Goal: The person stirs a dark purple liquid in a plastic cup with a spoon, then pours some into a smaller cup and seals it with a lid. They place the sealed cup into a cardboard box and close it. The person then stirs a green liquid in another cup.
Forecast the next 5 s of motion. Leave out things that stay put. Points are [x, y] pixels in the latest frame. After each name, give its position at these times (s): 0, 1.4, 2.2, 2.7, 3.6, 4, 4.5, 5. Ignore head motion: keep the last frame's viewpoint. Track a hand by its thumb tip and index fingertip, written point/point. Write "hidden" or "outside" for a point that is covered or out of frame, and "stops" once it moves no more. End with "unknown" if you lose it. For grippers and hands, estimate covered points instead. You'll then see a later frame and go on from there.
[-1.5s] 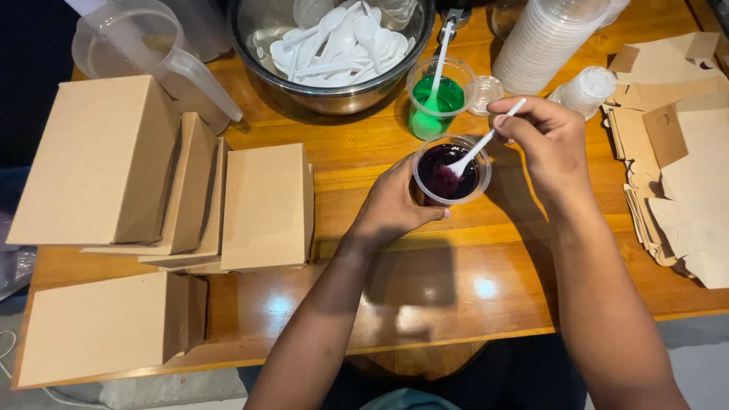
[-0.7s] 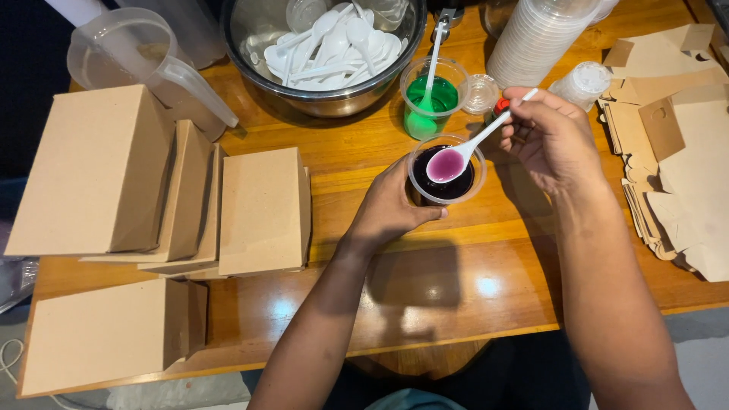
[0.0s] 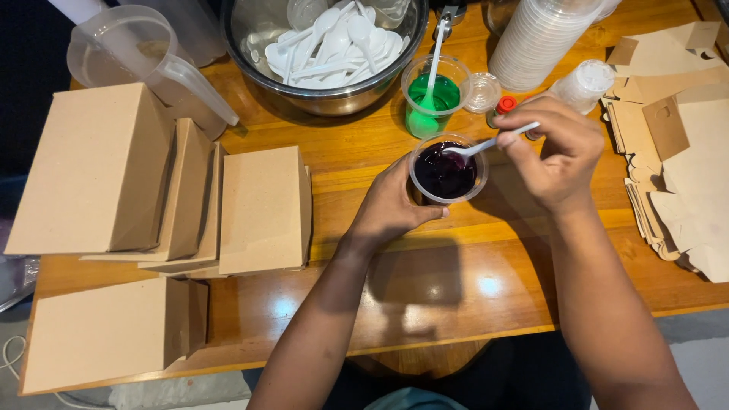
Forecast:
white plastic spoon: [483, 146] [487, 131] [474, 136] [474, 141] [456, 153] [454, 156] [462, 149] [466, 154]
right hand: [501, 130]/[499, 124] [522, 98]/[517, 84] [475, 125]/[471, 109] [499, 104]/[492, 94] [452, 149]/[450, 133] [448, 148]/[446, 137] [456, 140]/[455, 130] [458, 145]/[457, 139]

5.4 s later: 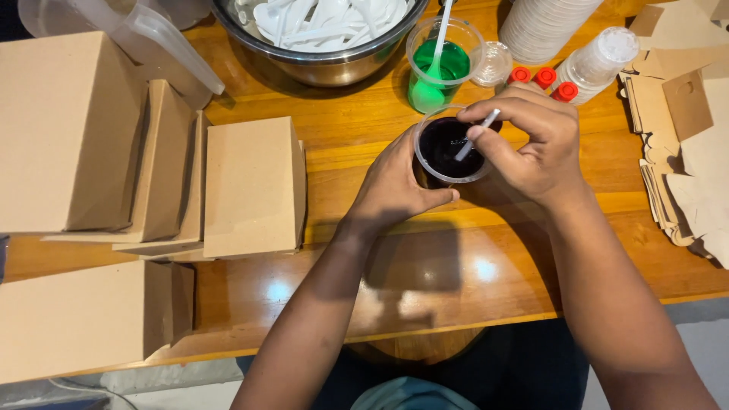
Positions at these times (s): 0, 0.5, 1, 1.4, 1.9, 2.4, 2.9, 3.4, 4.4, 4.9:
clear plastic cup of dark purple liquid: [453, 147] [455, 147] [454, 147] [456, 148] [459, 149] [461, 154] [464, 163] [460, 156] [456, 152] [456, 149]
white plastic spoon: [474, 139] [473, 127] [479, 139] [474, 131] [481, 144] [493, 145] [489, 150] [488, 154] [475, 138] [483, 147]
left hand: [456, 198]/[443, 129] [457, 198]/[443, 120] [454, 193]/[445, 123] [456, 195]/[449, 123] [474, 195]/[447, 113] [460, 204]/[449, 134] [467, 216]/[456, 146] [463, 215]/[437, 123] [477, 210]/[437, 101] [475, 204]/[446, 107]
right hand: [467, 124]/[465, 115] [466, 114]/[465, 107] [469, 129]/[467, 121] [472, 123]/[469, 114] [479, 126]/[478, 117] [492, 124]/[488, 121] [486, 129]/[479, 123] [483, 134]/[479, 125] [469, 131]/[465, 119] [475, 138]/[471, 133]

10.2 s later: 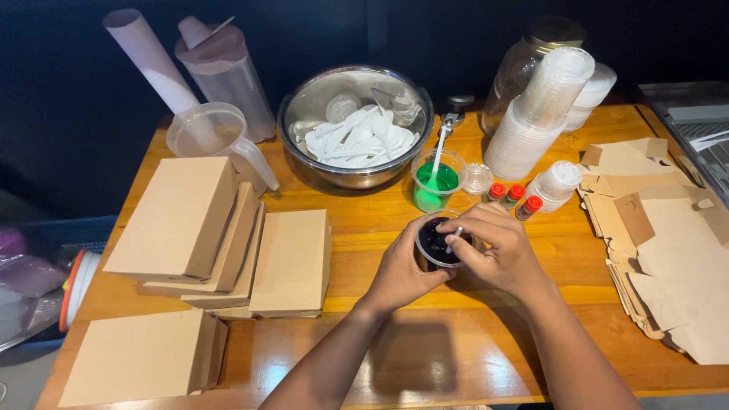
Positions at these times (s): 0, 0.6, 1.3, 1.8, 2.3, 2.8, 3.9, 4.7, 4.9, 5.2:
left hand: [457, 274]/[438, 213] [454, 274]/[437, 213] [454, 274]/[437, 213] [455, 274]/[438, 212] [454, 274]/[438, 214] [455, 274]/[438, 211] [451, 276]/[439, 207] [442, 279]/[442, 213] stops

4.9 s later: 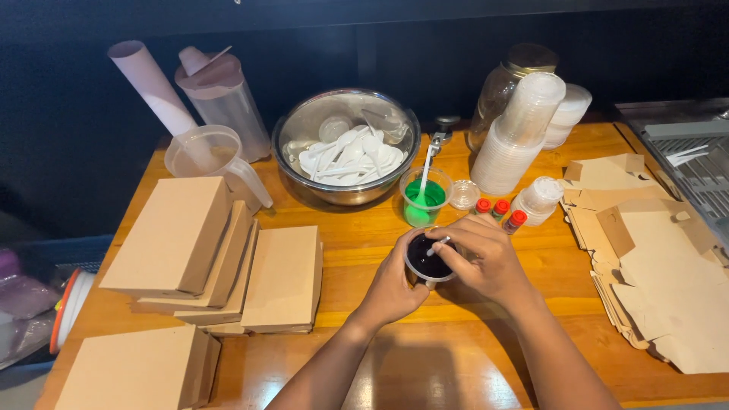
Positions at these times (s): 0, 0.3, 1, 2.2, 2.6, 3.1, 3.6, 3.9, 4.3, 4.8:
left hand: [426, 287]/[424, 225] [426, 287]/[424, 222] [423, 288]/[425, 228] [430, 290]/[425, 229] [439, 291]/[426, 233] [431, 291]/[424, 225] [441, 291]/[426, 231] [444, 292]/[428, 234] [441, 290]/[425, 228] [435, 287]/[424, 221]

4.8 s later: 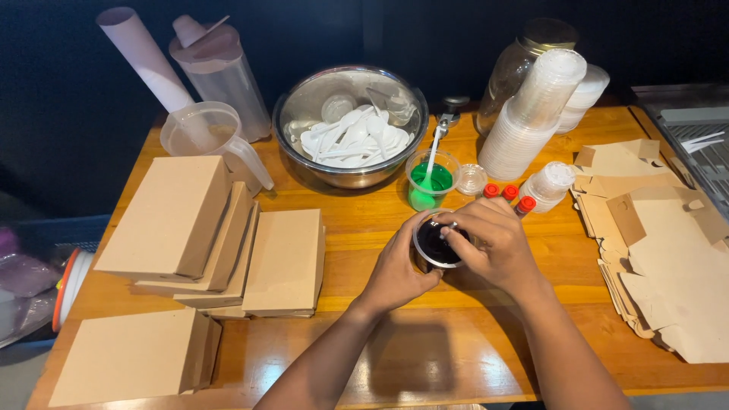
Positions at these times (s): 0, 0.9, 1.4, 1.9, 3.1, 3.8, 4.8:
clear plastic cup of dark purple liquid: [441, 240] [440, 237] [442, 238] [441, 238] [437, 239] [421, 231] [405, 222]
white plastic spoon: [448, 230] [449, 234] [448, 231] [448, 230] [440, 230] [408, 250] [400, 243]
small clear plastic cup: [556, 178] [556, 178] [556, 178] [556, 178] [556, 178] [558, 176] [583, 165]
left hand: [442, 274]/[432, 206] [437, 276]/[429, 206] [438, 271]/[432, 211] [442, 270]/[429, 218] [445, 270]/[421, 222] [431, 256]/[409, 210] [417, 248]/[390, 205]
right hand: [445, 228]/[438, 223] [443, 231]/[441, 225] [440, 230]/[437, 224] [443, 228]/[439, 221] [513, 205]/[504, 186] [538, 187]/[561, 172] [559, 174]/[580, 160]

